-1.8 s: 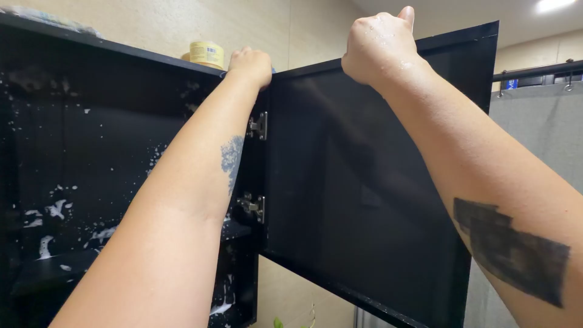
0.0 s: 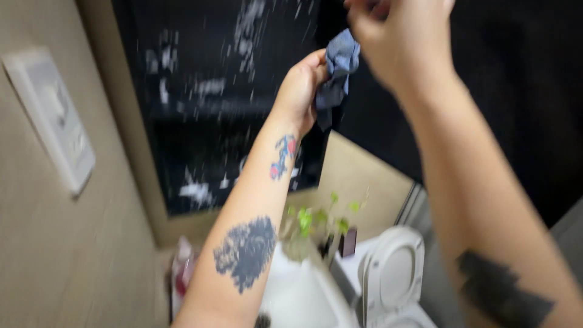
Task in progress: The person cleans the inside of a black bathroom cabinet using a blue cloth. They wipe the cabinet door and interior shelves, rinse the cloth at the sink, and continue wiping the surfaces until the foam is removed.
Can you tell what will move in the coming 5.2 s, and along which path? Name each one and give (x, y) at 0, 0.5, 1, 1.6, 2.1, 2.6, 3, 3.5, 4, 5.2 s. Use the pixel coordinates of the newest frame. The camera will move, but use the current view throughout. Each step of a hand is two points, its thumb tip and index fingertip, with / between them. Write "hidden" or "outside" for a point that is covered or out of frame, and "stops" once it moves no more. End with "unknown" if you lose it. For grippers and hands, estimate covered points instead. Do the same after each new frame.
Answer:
blue cloth: (337, 77) (262, 261) (260, 294) (270, 300) (267, 297) (278, 290) (266, 293) (265, 297) (259, 292) (263, 292)
left hand: (329, 72)/(345, 52) (253, 254)/(259, 247) (256, 279)/(260, 278) (265, 286)/(269, 287) (258, 284)/(261, 285) (270, 290)/(264, 283) (262, 281)/(258, 281) (255, 278)/(260, 280) (262, 276)/(262, 284) (258, 271)/(262, 273)
right hand: (362, 12)/(360, 3) (266, 219)/(279, 223) (251, 228)/(264, 227) (256, 233)/(259, 226) (271, 287)/(271, 287) (270, 277)/(266, 274) (272, 286)/(272, 287) (271, 269)/(270, 278) (263, 275)/(264, 292) (272, 286)/(267, 286)

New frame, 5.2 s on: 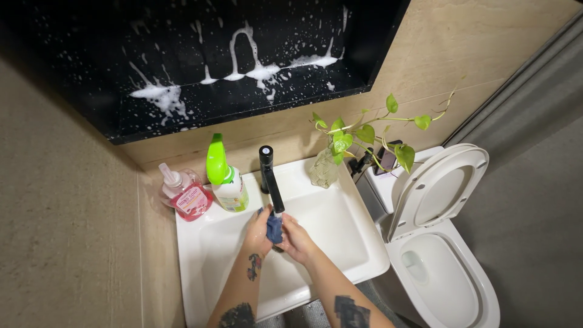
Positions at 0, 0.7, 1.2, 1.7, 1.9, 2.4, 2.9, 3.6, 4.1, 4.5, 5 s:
blue cloth: (274, 228) (269, 228) (276, 236) (288, 228) (288, 228) (262, 253) (256, 260) (237, 244) (240, 244) (242, 248) (237, 241)
spray bottle with green trigger head: (225, 176) (225, 176) (225, 176) (225, 176) (225, 176) (237, 201) (284, 246) (288, 256) (281, 260) (283, 250) (274, 251)
left hand: (267, 206)/(272, 206) (268, 212)/(277, 216) (270, 213)/(277, 216) (279, 214)/(282, 214) (279, 207)/(283, 208) (252, 229)/(258, 236) (247, 244)/(252, 246) (231, 221)/(236, 226) (234, 222)/(237, 222) (235, 227)/(239, 228) (224, 219)/(229, 223)
right hand: (286, 220)/(280, 219) (271, 206)/(274, 223) (281, 199)/(272, 215) (293, 204)/(290, 204) (266, 181)/(268, 173) (221, 207)/(228, 176) (275, 258)/(271, 228) (274, 274)/(271, 259) (273, 277)/(266, 263) (277, 266)/(278, 253) (251, 259)/(254, 235)

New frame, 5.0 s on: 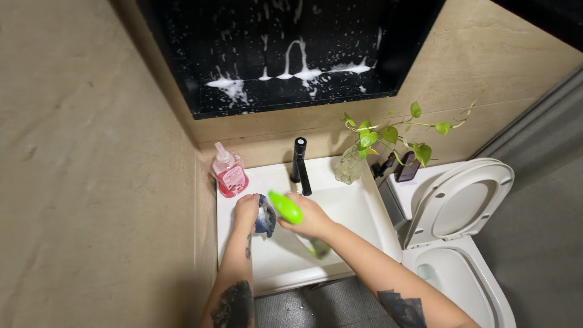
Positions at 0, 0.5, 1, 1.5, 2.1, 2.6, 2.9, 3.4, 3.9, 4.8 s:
blue cloth: (265, 216) (254, 222) (289, 223) (338, 234) (335, 228) (311, 225) (294, 224) (298, 221) (303, 217) (292, 214)
spray bottle with green trigger head: (297, 223) (261, 159) stops
left hand: (256, 195)/(260, 200) (243, 201)/(249, 206) (278, 200)/(285, 204) (332, 210)/(329, 216) (328, 207)/(330, 214) (297, 203)/(300, 205) (293, 206)/(296, 207) (298, 202)/(300, 205) (298, 193)/(300, 195) (294, 199)/(294, 204)
right hand: (279, 222)/(284, 203) (241, 157)/(259, 131) (300, 214)/(289, 221) (342, 205)/(338, 221) (344, 196)/(337, 213) (320, 204)/(327, 209) (306, 200)/(300, 201) (304, 195)/(299, 192) (308, 205)/(299, 206) (304, 190)/(298, 205)

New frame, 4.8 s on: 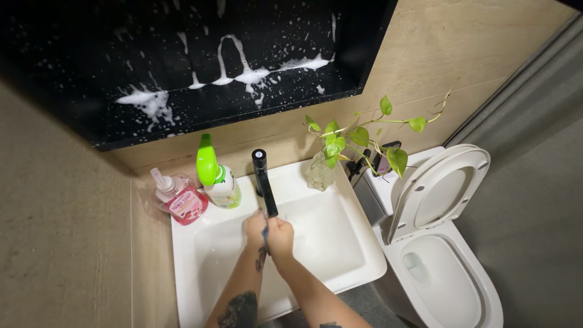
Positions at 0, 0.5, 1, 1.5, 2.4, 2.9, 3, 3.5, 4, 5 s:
blue cloth: (266, 233) (278, 237) (270, 227) (262, 239) (285, 224) (275, 233) (273, 232) hidden hidden (225, 214)
left hand: (268, 212)/(268, 217) (277, 214)/(279, 218) (264, 218)/(260, 225) (265, 221)/(264, 222) (271, 231)/(270, 222) (266, 238)/(265, 225) (255, 234)/(251, 221) (258, 236)/(261, 230) (268, 221)/(265, 214) (224, 207)/(218, 198)
right hand: (274, 208)/(269, 225) (284, 212)/(282, 221) (271, 229)/(268, 222) (270, 232)/(268, 217) (301, 217)/(294, 214) (273, 216)/(265, 217) (271, 220)/(266, 216) (271, 214)/(272, 224) (302, 197)/(295, 218) (256, 168)/(261, 165)

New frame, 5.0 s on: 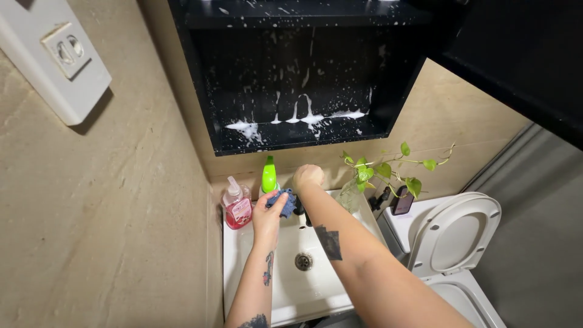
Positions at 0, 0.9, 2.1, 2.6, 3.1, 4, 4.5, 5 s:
blue cloth: (283, 202) (392, 216) (531, 262) outside hidden hidden hidden outside
left hand: (284, 197)/(279, 191) (391, 214)/(387, 196) (488, 211)/(539, 232) outside unknown
right hand: (302, 179)/(305, 178) (386, 188)/(383, 192) outside outside unknown

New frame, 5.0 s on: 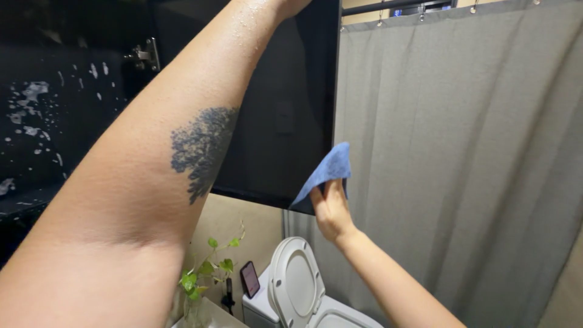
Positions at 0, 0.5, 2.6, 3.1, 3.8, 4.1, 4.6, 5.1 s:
blue cloth: (330, 169) (349, 160) (349, 184) (277, 135) (260, 100) (233, 19) outside outside
right hand: (313, 188)/(334, 156) (331, 183)/(339, 152) (317, 204)/(361, 161) (291, 74)/(272, 80) (293, 39)/(303, 39) outside outside (329, 1)/outside

